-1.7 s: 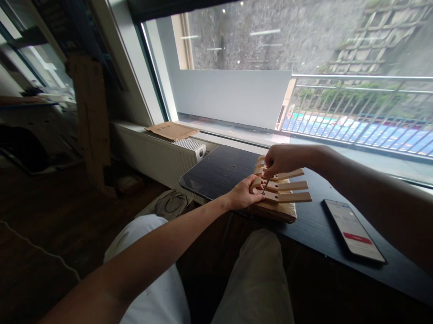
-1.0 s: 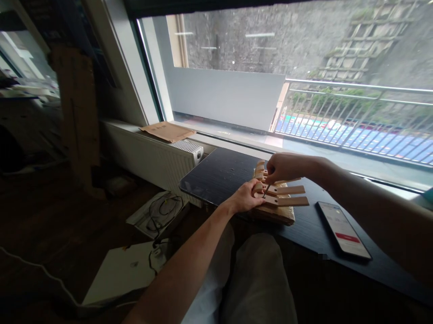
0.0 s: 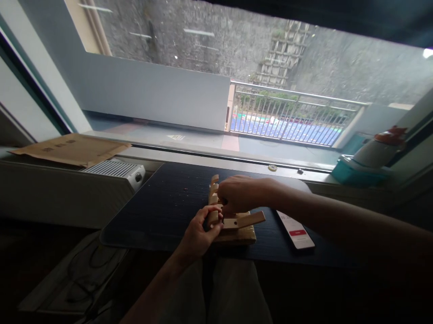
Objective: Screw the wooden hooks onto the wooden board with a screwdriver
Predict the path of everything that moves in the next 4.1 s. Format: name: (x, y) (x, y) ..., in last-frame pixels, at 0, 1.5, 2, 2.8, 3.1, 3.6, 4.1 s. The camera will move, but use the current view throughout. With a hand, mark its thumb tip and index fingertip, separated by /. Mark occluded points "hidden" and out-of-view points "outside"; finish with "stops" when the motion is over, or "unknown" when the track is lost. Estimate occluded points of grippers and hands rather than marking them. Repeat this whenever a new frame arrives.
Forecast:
black-handled screwdriver: (222, 208) (226, 213) (226, 217) (226, 215) (226, 215) (230, 212) (225, 209)
left hand: (222, 224)/(220, 210) (221, 230)/(223, 212) (220, 233)/(223, 212) (222, 229)/(224, 211) (222, 226)/(225, 213) stops
right hand: (225, 215)/(228, 209) (229, 214)/(234, 215) (232, 215)/(230, 219) (228, 216)/(234, 214) (230, 215)/(234, 217) (233, 218)/(230, 214) (225, 213)/(234, 212)

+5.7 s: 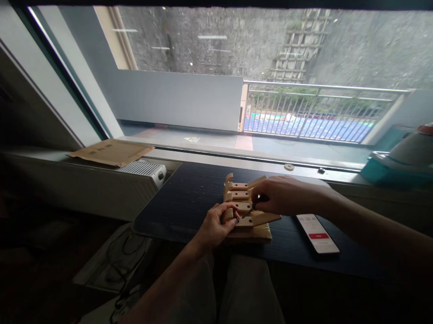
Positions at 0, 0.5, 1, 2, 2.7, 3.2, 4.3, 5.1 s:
black-handled screwdriver: (256, 202) (248, 203) (241, 206) (242, 205) (241, 207) (240, 206) (243, 204) (243, 204)
right hand: (260, 205)/(262, 209) (252, 205)/(255, 209) (248, 205)/(251, 210) (246, 206)/(250, 207) (245, 205)/(248, 208) (245, 205)/(249, 210) (249, 204)/(250, 206) (248, 205)/(252, 206)

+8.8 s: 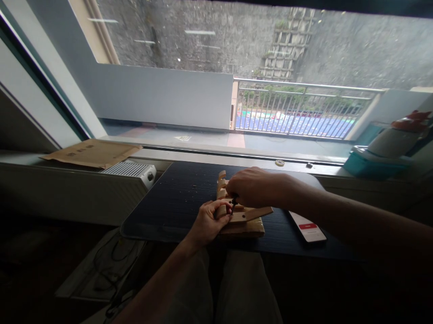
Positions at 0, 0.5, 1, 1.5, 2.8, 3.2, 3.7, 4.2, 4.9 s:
black-handled screwdriver: (235, 202) (233, 202) (234, 203) (234, 202) (232, 205) (231, 203) (234, 199) (237, 205) (250, 215)
right hand: (241, 199)/(242, 202) (239, 203)/(237, 206) (236, 205)/(238, 202) (236, 204)/(238, 203) (236, 207)/(236, 208) (233, 206)/(240, 206) (238, 202)/(237, 205) (243, 206)/(245, 208) (261, 220)/(258, 223)

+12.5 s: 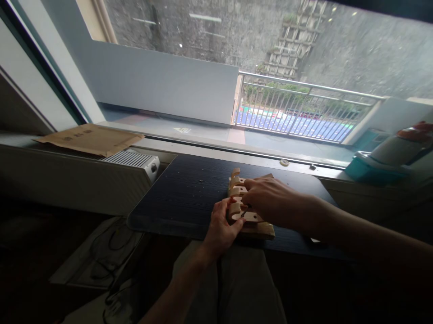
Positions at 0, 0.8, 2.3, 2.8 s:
black-handled screwdriver: (245, 207) (246, 206) (254, 203) (252, 205)
right hand: (249, 205)/(247, 210) (252, 204)/(252, 208) (258, 202)/(261, 204) (259, 201)/(261, 206)

